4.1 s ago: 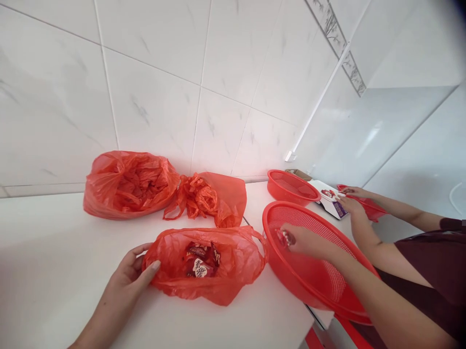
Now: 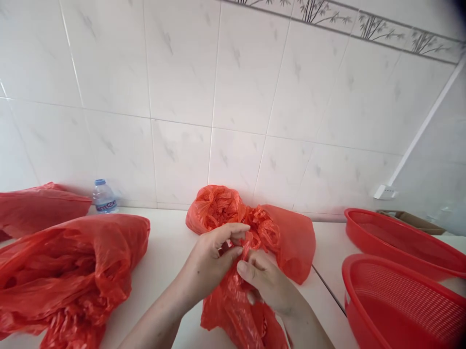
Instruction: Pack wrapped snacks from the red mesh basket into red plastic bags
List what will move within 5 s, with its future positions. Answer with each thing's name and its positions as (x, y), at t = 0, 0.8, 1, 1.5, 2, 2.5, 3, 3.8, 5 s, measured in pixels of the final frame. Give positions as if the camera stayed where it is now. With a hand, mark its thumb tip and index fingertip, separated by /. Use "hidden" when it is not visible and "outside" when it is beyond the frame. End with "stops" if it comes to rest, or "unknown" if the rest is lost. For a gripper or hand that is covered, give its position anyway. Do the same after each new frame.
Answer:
red plastic bag: (240, 305) (251, 303) (253, 303) (259, 300) (261, 312) (195, 319) stops
large red bag stuffed with bags: (69, 271) (69, 271) (69, 271) (69, 271) (69, 271) (69, 271) (97, 260) (135, 220) (135, 220)
left hand: (236, 251)/(251, 233) (245, 245)/(242, 252) (246, 251)/(245, 257) (260, 345)/outside outside/(257, 276) outside/(193, 289) (95, 287)/(42, 267) (175, 332)/(189, 274) (156, 307)/(171, 276)
right hand: (234, 266)/(236, 275) (257, 251)/(247, 251) (255, 251)/(248, 248) (261, 246)/(254, 244) (258, 251)/(252, 252) (255, 258)/(254, 254) (255, 257)/(254, 255) (255, 257)/(253, 255) (278, 248)/(278, 241)

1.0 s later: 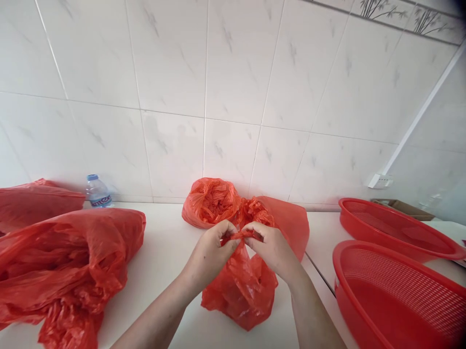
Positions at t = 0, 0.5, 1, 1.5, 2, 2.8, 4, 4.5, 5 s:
red plastic bag: (240, 286) (248, 284) (252, 295) (189, 303) stops
red plastic bag: hidden hidden hidden hidden hidden hidden (265, 224) (263, 222) (256, 238)
large red bag stuffed with bags: (69, 267) (69, 267) (69, 267) (69, 267) (92, 252) (130, 212) stops
left hand: (238, 239)/(236, 244) (248, 324)/(239, 341) (249, 345)/(249, 262) (159, 337)/(186, 276) (92, 277)/(36, 260) (170, 315)/(183, 262) (151, 293)/(166, 264) (243, 257)/(254, 235) (255, 242)/(244, 214)
right hand: (247, 238)/(240, 236) (255, 234)/(248, 233) (252, 239)/(247, 240) (250, 246)/(249, 243) (250, 245)/(250, 243) (250, 245)/(248, 243) (272, 235)/(272, 230) (257, 231)/(274, 214) (263, 229)/(256, 228)

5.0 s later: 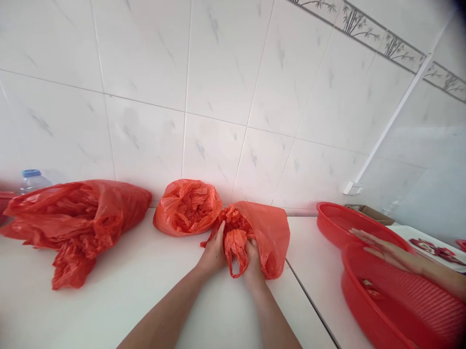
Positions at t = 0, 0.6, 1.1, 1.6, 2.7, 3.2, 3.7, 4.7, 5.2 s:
red plastic bag: (236, 248) (241, 289) (233, 281) (227, 292) outside outside outside outside outside
red mesh basket: (404, 301) (404, 301) (404, 301) (404, 301) (404, 301) (404, 301) (404, 301) outside outside
left hand: (236, 251)/(225, 220) (229, 244)/(229, 233) (216, 259)/(221, 257) (187, 244)/(196, 252) (165, 344)/outside outside outside (196, 311)/(196, 277) (195, 304)/(195, 280)
right hand: (243, 238)/(236, 237) (240, 300)/(243, 286) (253, 299)/(254, 299) (282, 299)/(278, 296) outside outside outside outside unknown

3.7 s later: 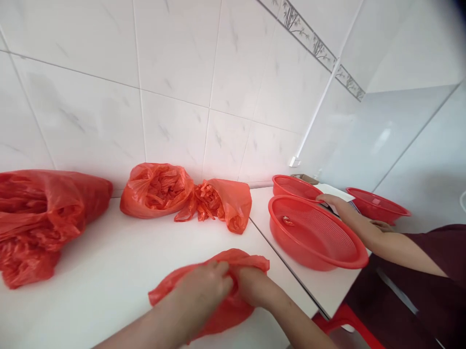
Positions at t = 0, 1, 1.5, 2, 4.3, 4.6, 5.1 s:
red plastic bag: (218, 291) (221, 278) (219, 276) (221, 278) (223, 285) (221, 288) (222, 293)
red mesh basket: (315, 233) (318, 244) (304, 234) stops
red and black wrapped snacks: (286, 219) (286, 219) (286, 219) (292, 228) (223, 291) stops
bunch of red wrapped snacks: hidden hidden hidden hidden (286, 215) (239, 258) (230, 322)
left hand: (225, 304)/(227, 302) (183, 258)/(177, 240) (181, 254)/(178, 243) (181, 258)/(186, 249) (184, 256)/(188, 246) (183, 257)/(188, 245) (186, 258)/(189, 253)
right hand: (230, 286)/(226, 283) (302, 266)/(298, 257) unknown

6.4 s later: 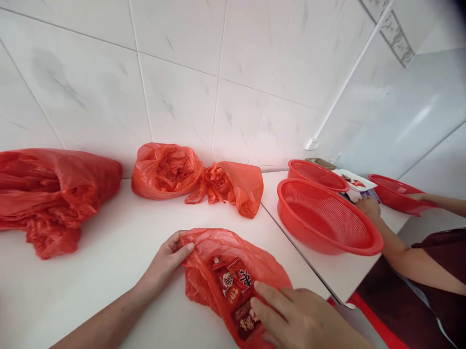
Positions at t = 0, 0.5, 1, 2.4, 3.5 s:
red plastic bag: (233, 283) (246, 287) (240, 231) (226, 236) (227, 238)
red and black wrapped snacks: (234, 277) (248, 279) hidden hidden hidden
bunch of red wrapped snacks: (243, 312) (261, 299) hidden hidden hidden
left hand: (194, 243)/(198, 238) (197, 242)/(195, 234) (163, 179)/(160, 171) (205, 205)/(207, 211) (207, 234)/(209, 242)
right hand: (275, 313)/(257, 300) (306, 280)/(297, 287) unknown

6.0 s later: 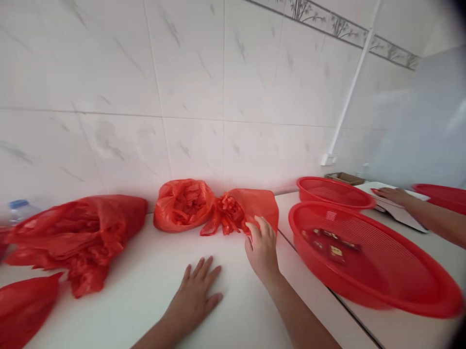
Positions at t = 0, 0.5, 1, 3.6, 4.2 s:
red bag of crumpled spare bags: (248, 210) (248, 210) (238, 218) (243, 224) (243, 217)
red mesh basket: (368, 257) (368, 261) (373, 268) stops
left hand: (218, 297)/(221, 271) (235, 243)/(238, 224) (233, 234)/(234, 232) (248, 246)/(254, 239) (248, 336)/(261, 288)
right hand: (253, 236)/(247, 224) (359, 300)/(351, 283) (250, 244)/(241, 245) unknown

